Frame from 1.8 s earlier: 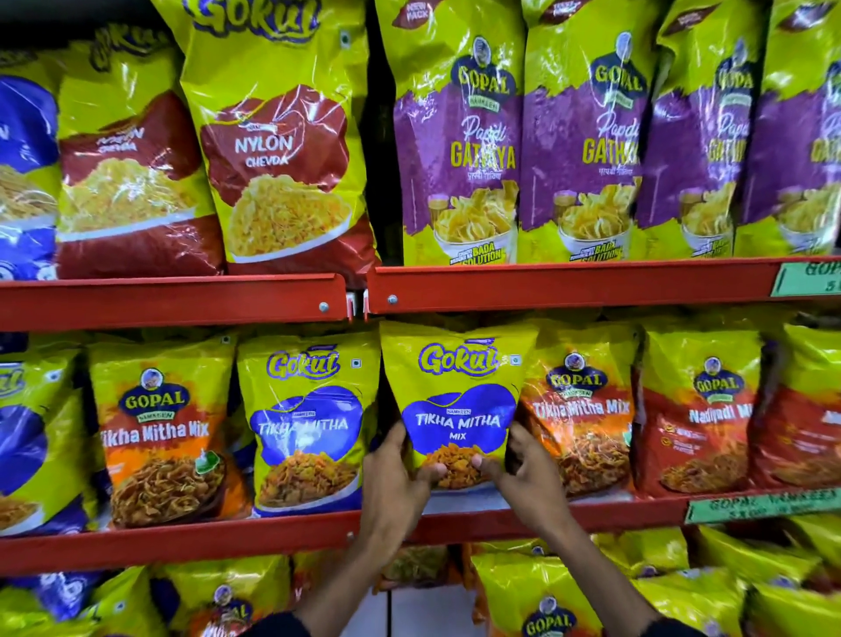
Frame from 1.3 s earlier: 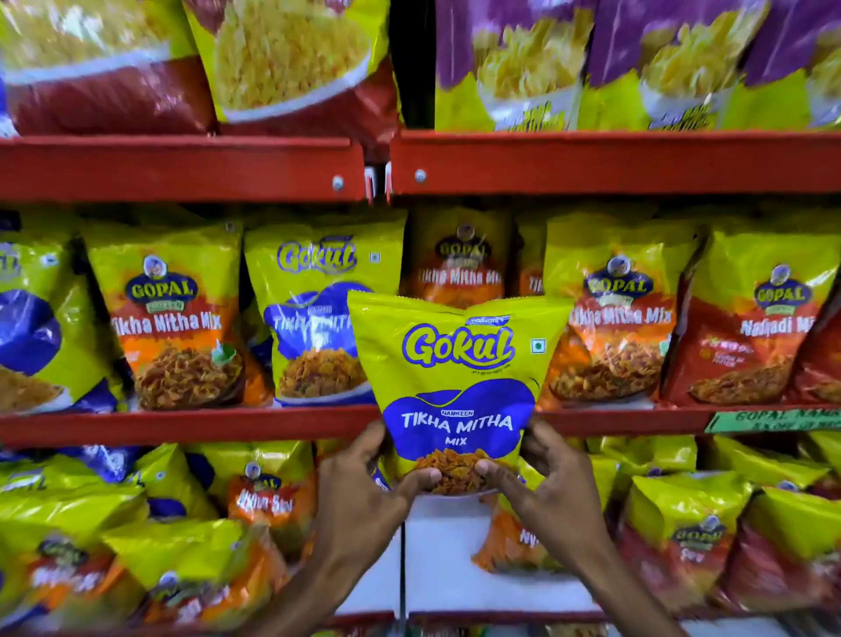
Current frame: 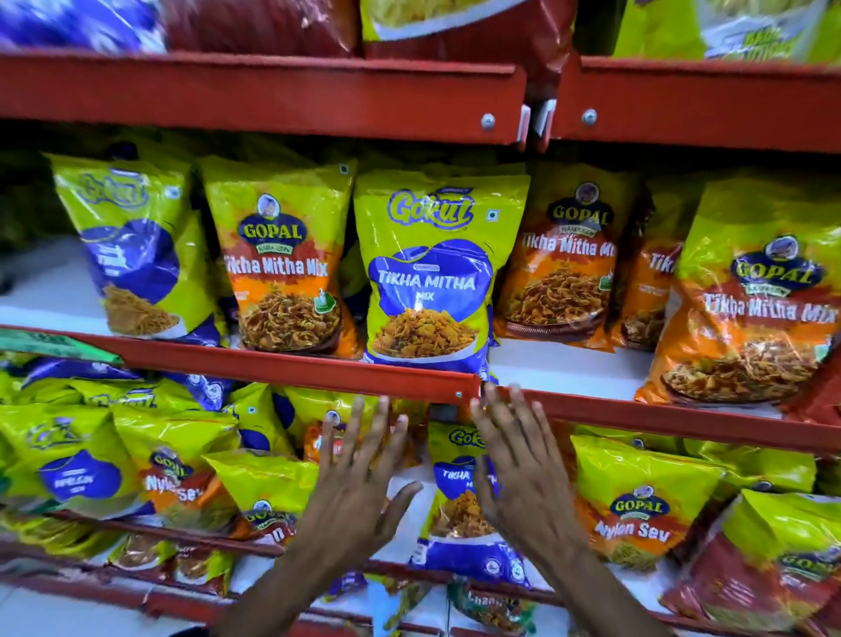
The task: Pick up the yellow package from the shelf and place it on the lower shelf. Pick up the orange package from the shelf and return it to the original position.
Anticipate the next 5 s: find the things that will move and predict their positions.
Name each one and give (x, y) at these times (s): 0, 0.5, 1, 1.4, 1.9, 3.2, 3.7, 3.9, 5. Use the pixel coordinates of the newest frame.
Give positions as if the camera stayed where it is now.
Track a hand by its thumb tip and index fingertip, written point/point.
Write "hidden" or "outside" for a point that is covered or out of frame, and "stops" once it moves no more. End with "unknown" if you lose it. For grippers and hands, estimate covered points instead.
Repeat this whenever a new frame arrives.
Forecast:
orange and yellow Gopal Tikha Mitha Mix packet: (280, 259) (280, 259) (285, 265) (258, 265) (472, 301) (585, 288) (584, 289) (586, 289) (593, 289)
left hand: (417, 485)/(401, 421) (278, 345)/(233, 283) (272, 309)/(258, 289) (241, 326)/(221, 301) (444, 375)/(422, 337) (566, 365)/(535, 304) (560, 362)/(531, 303) (561, 370)/(530, 303) (560, 312)/(536, 289)
right hand: (478, 458)/(476, 401) (300, 353)/(313, 287) (301, 313)/(325, 300) (278, 331)/(299, 291) (500, 374)/(522, 327) (610, 341)/(628, 311) (610, 335)/(633, 303) (605, 345)/(632, 305) (633, 312)/(645, 293)

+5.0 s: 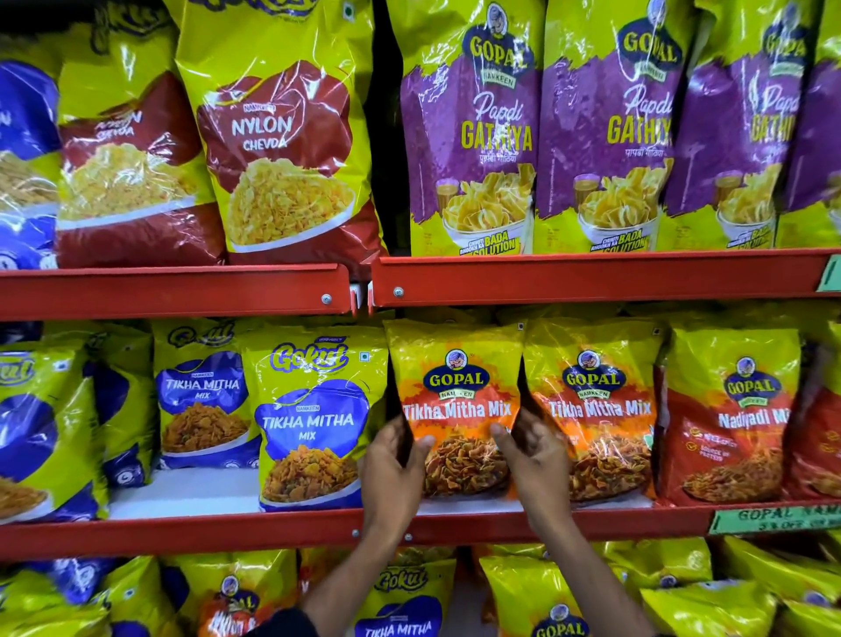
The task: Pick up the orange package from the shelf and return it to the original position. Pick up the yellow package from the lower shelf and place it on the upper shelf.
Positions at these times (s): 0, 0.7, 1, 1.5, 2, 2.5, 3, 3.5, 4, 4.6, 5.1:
yellow and blue Gokul Tikha Mitha Mix packet: (401, 608) (401, 608) outside outside (244, 512) (158, 418) (188, 420) (185, 420) (187, 423) (167, 422) (163, 420)
left hand: (432, 434)/(413, 414) outside/(359, 600) outside outside (206, 619)/(181, 556) (117, 462)/(114, 438) (149, 473)/(143, 442) (143, 483)/(137, 438) (110, 380)/(113, 375) (125, 446)/(109, 399) (146, 474)/(131, 419)
right hand: (494, 426)/(506, 406) (456, 630)/(440, 610) outside outside (264, 602)/(290, 532) (134, 460)/(188, 427) (170, 465)/(214, 428) (179, 470)/(233, 424) (224, 382)/(238, 371) (207, 419)/(240, 385) (193, 466)/(201, 410)

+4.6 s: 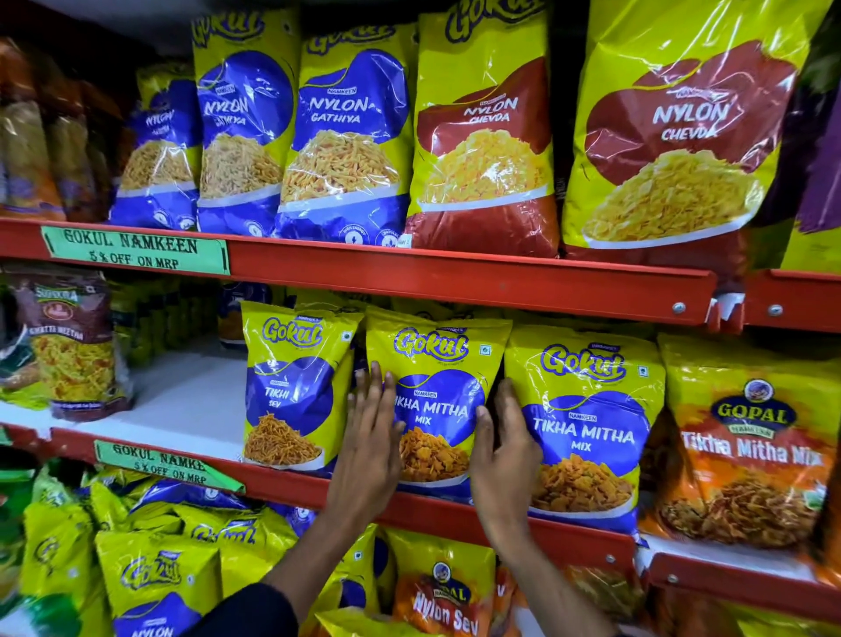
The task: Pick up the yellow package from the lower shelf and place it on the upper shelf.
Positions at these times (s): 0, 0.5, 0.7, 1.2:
left hand: (401, 421)/(388, 374) (415, 451)/(400, 396) (499, 461)/(488, 396) (616, 500)/(605, 441)
right hand: (484, 410)/(508, 381) (461, 453)/(472, 399) (560, 468)/(572, 411) (702, 505)/(706, 454)

